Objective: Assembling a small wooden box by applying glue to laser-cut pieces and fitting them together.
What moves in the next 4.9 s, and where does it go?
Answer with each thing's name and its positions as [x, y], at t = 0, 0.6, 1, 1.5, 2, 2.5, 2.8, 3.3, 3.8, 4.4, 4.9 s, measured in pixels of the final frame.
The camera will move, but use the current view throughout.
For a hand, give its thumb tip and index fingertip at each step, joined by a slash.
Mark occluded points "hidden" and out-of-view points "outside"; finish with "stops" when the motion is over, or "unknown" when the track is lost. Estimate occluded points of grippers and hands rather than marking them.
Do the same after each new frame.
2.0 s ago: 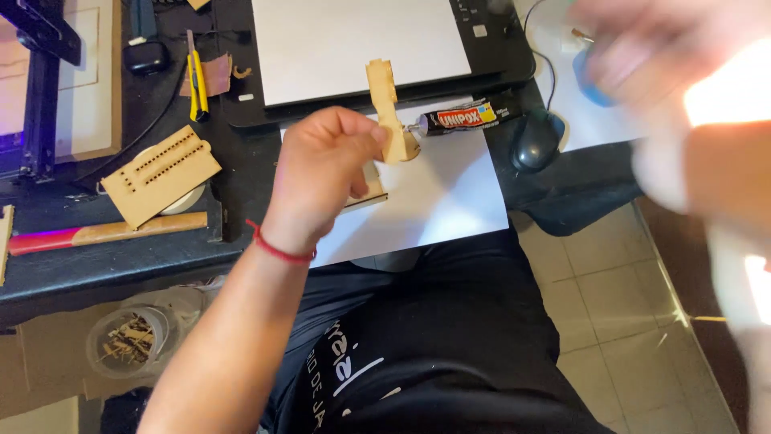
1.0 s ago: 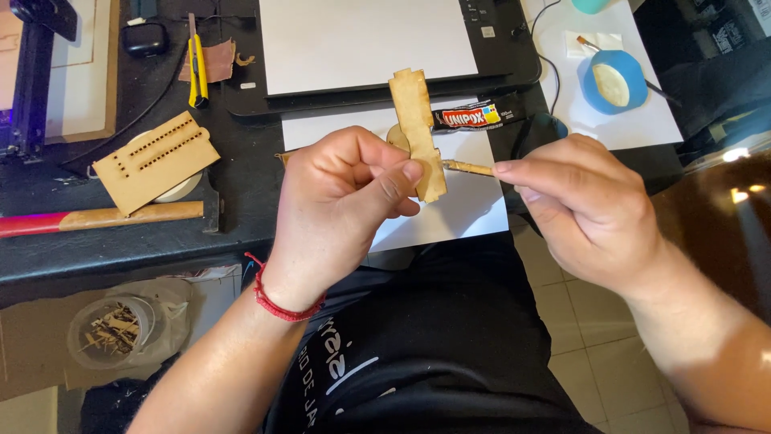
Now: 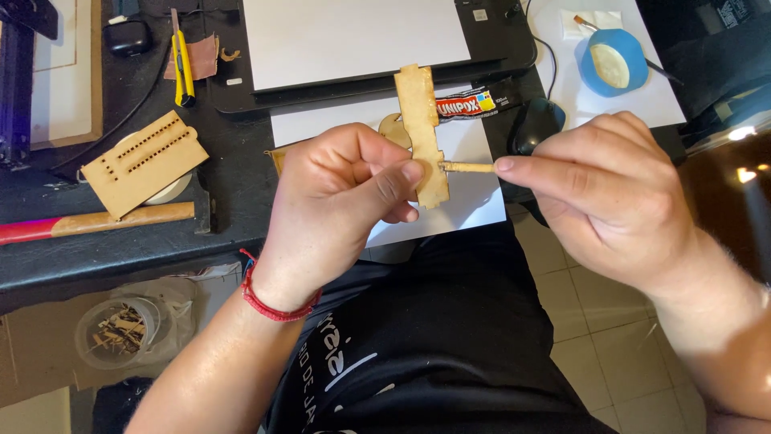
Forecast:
notched wooden side strip: [423, 135] [421, 128] [421, 130] [428, 137] [430, 144] [436, 146] [430, 147] [435, 164] [438, 172] [447, 197] [448, 206]
thin wooden applicator stick: [484, 168] [479, 203] [479, 205] [479, 211] [482, 211] [485, 209] [482, 228] [495, 207] [497, 199] [514, 149] [507, 145]
left hand: [418, 166]/[408, 177] [420, 160]/[412, 172] [421, 162]/[414, 174] [425, 170]/[418, 184] [425, 175]/[415, 189] [430, 178]/[419, 194] [424, 178]/[415, 191] [426, 194]/[417, 204] [428, 202]/[410, 217] [430, 222]/[423, 228] [429, 227]/[422, 243]
right hand: [529, 161]/[505, 165] [513, 200]/[497, 201] [508, 202]/[496, 205] [507, 208]/[492, 206] [517, 208]/[492, 204] [503, 215]/[493, 197] [511, 230]/[493, 213] [514, 201]/[507, 190] [523, 185]/[515, 178] [549, 144]/[532, 138] [539, 127]/[531, 136]

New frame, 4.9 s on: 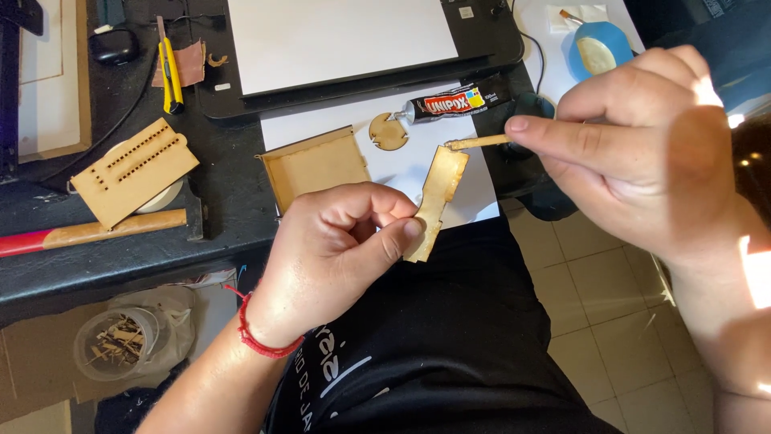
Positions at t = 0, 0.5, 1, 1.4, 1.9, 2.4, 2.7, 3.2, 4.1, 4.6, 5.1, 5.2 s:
notched wooden side strip: [435, 203] [437, 202] [302, 179] [278, 183] [330, 168] [345, 152] [365, 151] [391, 149] [372, 170] [367, 171] stops
thin wooden applicator stick: [492, 140] [500, 147] [500, 117] [425, 139] stops
shallow wooden box: [316, 169] [316, 169] [316, 169] [316, 169] [316, 169] [316, 169] [316, 169] [300, 159] [298, 157] [294, 163] stops
left hand: [417, 224]/[410, 240] [417, 226]/[413, 236] [298, 206]/[297, 203] [279, 203]/[275, 197] [308, 181]/[314, 188] [315, 174]/[330, 189] [327, 151]/[333, 171] [309, 204]/[309, 222] [343, 222]/[319, 133] [344, 225]/[319, 136] stops
right hand: [524, 121]/[515, 129] [531, 122]/[525, 130] [520, 125]/[502, 111] [442, 142]/[425, 136] [445, 117]/[441, 108] [358, 177]/[386, 183] [371, 167]/[388, 172] [397, 147]/[401, 155] [378, 167]/[380, 174] [371, 168]/[379, 183] [355, 176]/[377, 183] [354, 177]/[378, 184]

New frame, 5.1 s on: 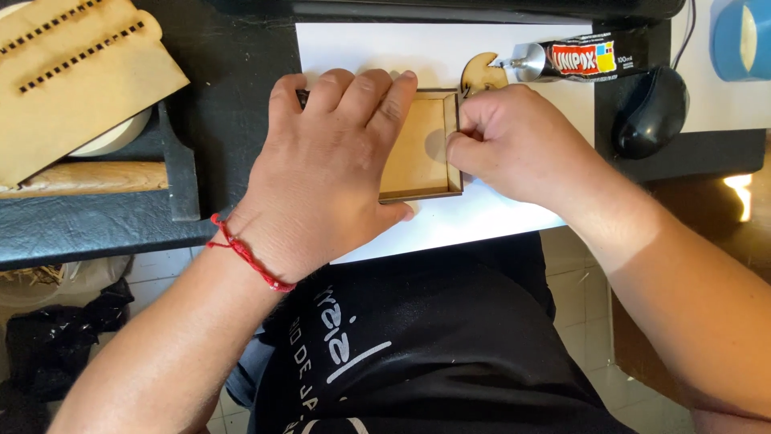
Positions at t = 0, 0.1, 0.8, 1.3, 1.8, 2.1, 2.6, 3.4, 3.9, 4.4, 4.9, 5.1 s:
notched wooden side strip: [453, 142] [453, 143] [453, 143] [457, 139] [395, 126] [474, 142] [534, 132] [610, 263] [527, 160] [525, 167] [519, 174] [524, 187]
shallow wooden box: [404, 145] [404, 145] [408, 146] [402, 141] [370, 133] [463, 151] [504, 229] [563, 346] [505, 181] [500, 189] [503, 186] [507, 196]
left hand: [413, 213]/[405, 76] [415, 212]/[406, 74] [421, 213]/[407, 74] [413, 216]/[414, 76] [443, 242]/[349, 7] [473, 277]/[483, 40] [425, 204]/[498, 181] [626, 342]/[617, 292] [522, 208]/[519, 149] [435, 179]/[483, 168] [461, 190]/[460, 198] [467, 214]/[493, 200]
right hand: [434, 144]/[472, 166] [434, 146]/[474, 168] [450, 140]/[477, 180] [476, 137]/[476, 176] [493, 137]/[477, 162] [535, 139]/[571, 40] [654, 225]/[664, 79] [660, 309]/[630, 243] [568, 189]/[587, 160] [549, 181]/[572, 162] [530, 184]/[564, 185] [528, 190]/[566, 190]

